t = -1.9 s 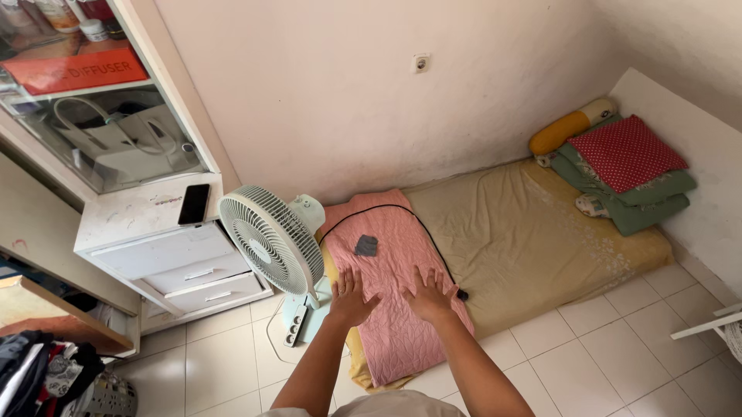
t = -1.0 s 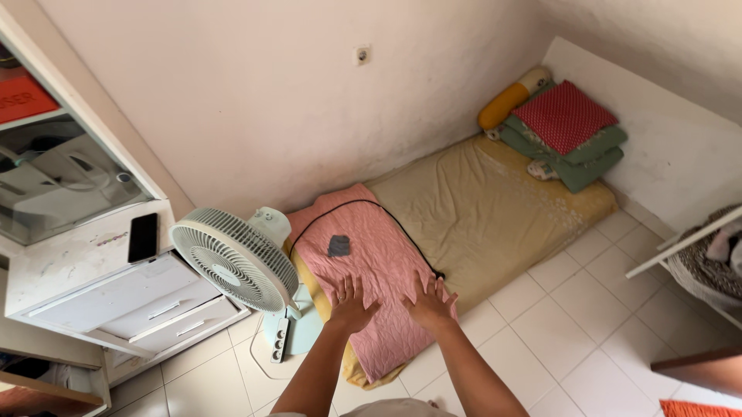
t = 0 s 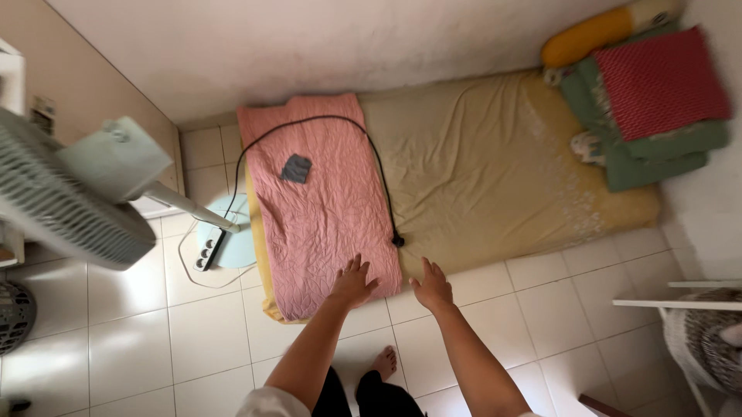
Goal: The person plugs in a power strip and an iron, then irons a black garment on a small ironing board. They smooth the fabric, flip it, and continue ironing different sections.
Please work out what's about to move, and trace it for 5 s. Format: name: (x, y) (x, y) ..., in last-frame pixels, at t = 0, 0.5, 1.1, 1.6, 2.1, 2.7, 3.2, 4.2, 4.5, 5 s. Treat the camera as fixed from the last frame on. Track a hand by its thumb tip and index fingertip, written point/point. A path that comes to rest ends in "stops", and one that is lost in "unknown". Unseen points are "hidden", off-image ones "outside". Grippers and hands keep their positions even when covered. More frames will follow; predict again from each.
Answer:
black power plug with cord: (398, 241) (400, 234) (407, 210) (401, 123) (389, 109) (391, 81) outside outside outside outside
left hand: (380, 280)/(366, 260) (376, 249)/(369, 239) (384, 216)/(380, 204) (403, 133)/(401, 129) (396, 127)/(393, 129) (393, 81)/(393, 81) outside (396, 2)/outside stops
right hand: (412, 280)/(426, 257) (396, 231)/(406, 222) (409, 205)/(405, 193) (421, 104)/(421, 77) (395, 91)/(398, 78) (398, 52)/(405, 46) outside outside outside outside

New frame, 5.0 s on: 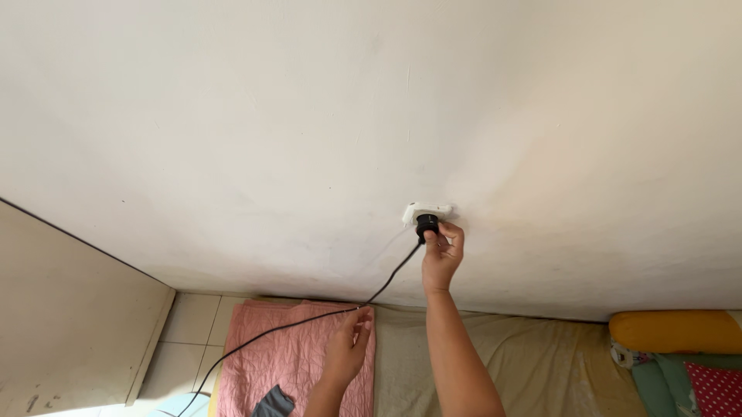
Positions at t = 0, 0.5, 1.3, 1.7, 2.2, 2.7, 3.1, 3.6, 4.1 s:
small gray cloth: (274, 404) (274, 404) (274, 404) (261, 362) (243, 398) outside outside outside outside
left hand: (368, 322)/(366, 308) (364, 327)/(363, 313) (269, 399)/(263, 389) outside outside outside outside outside outside
right hand: (427, 229)/(439, 228) (425, 227)/(440, 236) (326, 358)/(326, 358) (270, 382)/(266, 371) (254, 394)/(256, 385) outside outside outside outside

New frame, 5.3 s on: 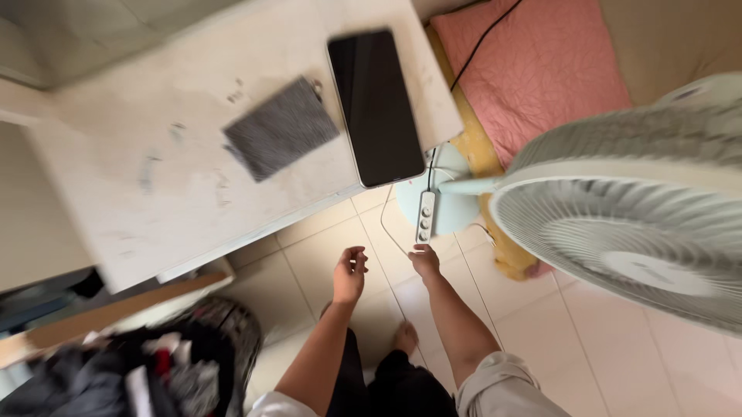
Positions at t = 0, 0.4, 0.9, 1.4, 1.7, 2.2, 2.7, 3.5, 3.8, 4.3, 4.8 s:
three-socket power strip: (427, 218) (429, 219) (395, 244) (393, 250) (395, 250) (404, 266) (487, 399) outside outside outside outside
white fan cord with plug: (487, 235) (487, 235) (487, 235) (487, 235) (493, 257) (437, 252) (514, 297) outside outside outside outside
left hand: (363, 258)/(364, 254) (371, 247)/(373, 244) (398, 242)/(399, 242) (387, 243)/(395, 252) (391, 242)/(398, 252) (400, 261)/(411, 266) (466, 377)/(514, 379) outside outside outside/(357, 405) outside/(436, 397)
right hand: (406, 251)/(413, 244) (412, 243)/(425, 214) (401, 268)/(408, 249) (436, 258)/(461, 252) (429, 259)/(445, 262) (436, 281)/(432, 268) outside/(507, 396) outside outside outside outside

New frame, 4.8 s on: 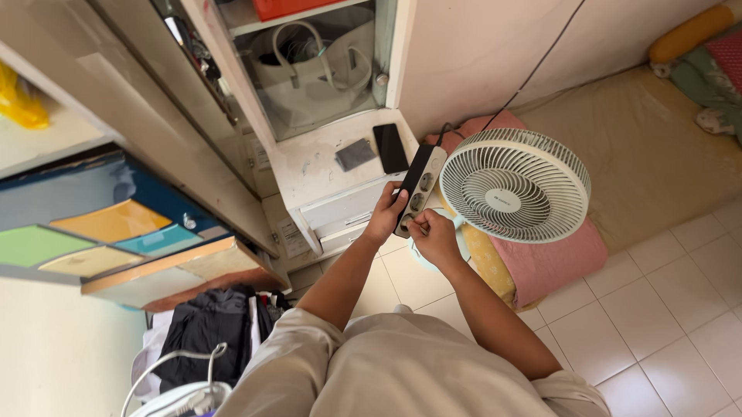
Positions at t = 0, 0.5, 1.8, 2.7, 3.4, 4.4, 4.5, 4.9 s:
three-socket power strip: (420, 191) (414, 180) (387, 100) (376, 126) (386, 138) stops
small gray cloth: (355, 154) (355, 154) (355, 154) (355, 154) (349, 163) (73, 180) (44, 159) (73, 146)
white fan cord with plug: (409, 225) (396, 198) (371, 98) (365, 138) stops
black smartphone: (390, 148) (390, 148) (368, 148) (316, 165) (311, 160) (294, 187) stops
left hand: (405, 191)/(407, 188) (409, 186)/(408, 178) (383, 153)/(357, 153) (335, 174)/(304, 171) (331, 176)/(289, 162) (49, 196)/(35, 192) (14, 167)/outside (28, 138)/(18, 134)
right hand: (410, 225)/(417, 227) (437, 198)/(430, 162) (411, 109)/(400, 92) (394, 141)/(393, 113) (347, 156)/(342, 152) (198, 172)/(194, 165) (188, 172)/(186, 166) (236, 133)/(237, 127)

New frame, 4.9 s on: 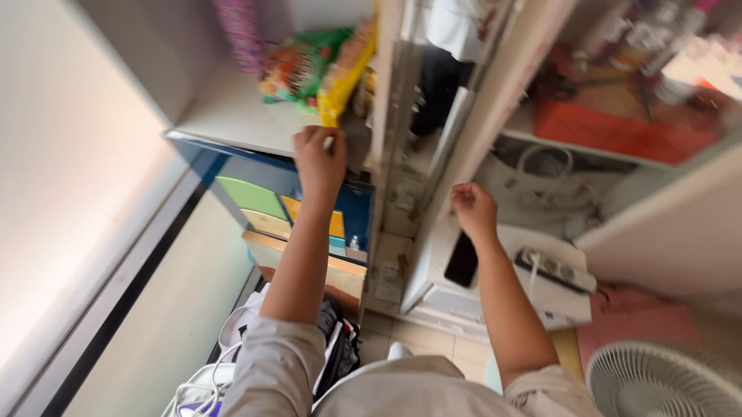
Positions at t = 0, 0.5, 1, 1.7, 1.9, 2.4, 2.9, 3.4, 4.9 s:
three-socket power strip: (556, 271) (556, 271) (556, 271) (547, 267) (546, 262) (515, 245) (459, 249) (441, 259) (537, 309)
white fan cord with plug: (534, 258) (534, 258) (534, 258) (530, 260) (530, 248) (499, 227) (427, 229) (409, 235) (517, 280)
black smartphone: (461, 261) (466, 243) (485, 232) (479, 257) (488, 253) (488, 237) (440, 231) (422, 238) (530, 292)
glass cabinet door: (603, 122) (603, 122) (603, 122) (603, 122) (603, 122) (603, 122) (603, 122) (656, 112) outside
left hand: (342, 135)/(339, 130) (434, 243)/(433, 236) (473, 227)/(473, 234) (465, 250)/(445, 236) (476, 246)/(459, 236) (489, 234)/(466, 228) (450, 231)/(425, 227) (431, 240)/(409, 232) (538, 292)/(514, 274)
right hand: (452, 198)/(454, 191) (440, 263)/(482, 245) (470, 258)/(493, 224) (549, 280)/(550, 255) (542, 276)/(551, 250) (503, 259)/(518, 233) (529, 164)/(528, 154) (593, 62)/(570, 91) (565, 350)/(574, 336)

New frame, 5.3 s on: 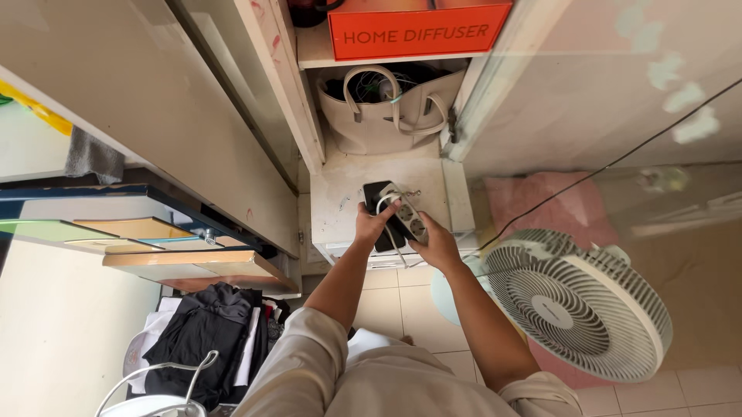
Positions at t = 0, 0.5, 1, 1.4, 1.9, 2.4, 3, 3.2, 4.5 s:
three-socket power strip: (406, 214) (419, 192) (419, 189) (421, 199) stops
white fan cord with plug: (391, 198) (411, 176) (408, 172) stops
black smartphone: (381, 214) (359, 194) (363, 198) (361, 203) stops
cream tote bag: (386, 112) (386, 112) (386, 112) (386, 112) (382, 130) (389, 132) (392, 121) (392, 126) (391, 119)
light blue charger with cable: hidden hidden hidden hidden hidden hidden (428, 86) (436, 107) (439, 198)
left hand: (395, 205)/(375, 206) (364, 180)/(349, 186) (370, 194)/(349, 195) (339, 126)/(331, 98) (346, 158)/(353, 147) (349, 156)/(355, 144) (359, 112)/(356, 114) (359, 101)/(358, 104) (372, 98)/(365, 83)
right hand: (409, 244)/(421, 211) (421, 216)/(436, 191) (421, 215)/(438, 187) (411, 121)/(407, 88) (428, 121)/(413, 107) (427, 119)/(430, 108) (431, 105)/(440, 76) (430, 120)/(449, 92) (454, 195)/(448, 188)

